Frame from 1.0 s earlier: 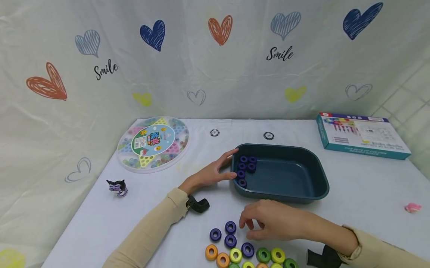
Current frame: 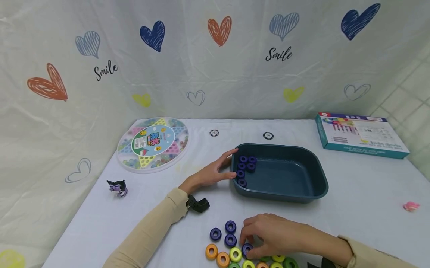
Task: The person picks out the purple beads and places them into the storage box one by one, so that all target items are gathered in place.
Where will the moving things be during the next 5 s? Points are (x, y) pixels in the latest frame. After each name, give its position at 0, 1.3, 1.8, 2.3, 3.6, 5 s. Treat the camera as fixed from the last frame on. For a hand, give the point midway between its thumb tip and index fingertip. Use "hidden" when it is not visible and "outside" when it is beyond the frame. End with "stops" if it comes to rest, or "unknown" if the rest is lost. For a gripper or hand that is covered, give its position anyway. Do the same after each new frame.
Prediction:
purple ring bead: (247, 249) (269, 228) (270, 219) (268, 176) (262, 162) (262, 163)
right hand: (249, 253) (273, 232) (275, 220) (273, 178) (269, 161) (237, 233)

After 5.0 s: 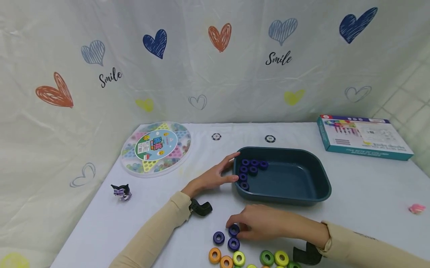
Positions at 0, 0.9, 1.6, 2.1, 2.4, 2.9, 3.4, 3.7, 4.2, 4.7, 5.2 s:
purple ring bead: (234, 230) (264, 231) (272, 184) (275, 162) (276, 162) (273, 165) stops
purple ring bead: (233, 244) (233, 244) (233, 244) (233, 244) (233, 244) (233, 244) (233, 244) (233, 244) (233, 244) (234, 245) (245, 238)
right hand: (239, 236) (268, 236) (277, 187) (280, 164) (281, 163) (278, 166) (279, 163) (275, 164) (251, 203) (238, 252) (249, 244)

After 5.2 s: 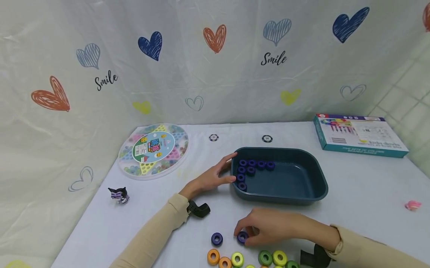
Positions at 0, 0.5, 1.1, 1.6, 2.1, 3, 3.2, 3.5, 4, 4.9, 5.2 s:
purple ring bead: (243, 237) (257, 230) (265, 205) (263, 176) (256, 174) (253, 181) (251, 180) stops
right hand: (246, 243) (262, 235) (270, 207) (268, 179) (261, 176) (265, 178) (262, 177) (259, 175) (250, 180) (220, 242) (226, 241)

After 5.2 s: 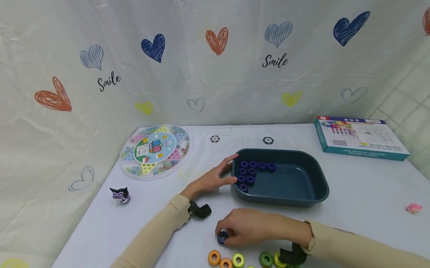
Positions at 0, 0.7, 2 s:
purple ring bead: (223, 236) (250, 233) (264, 170)
right hand: (228, 242) (255, 237) (270, 173)

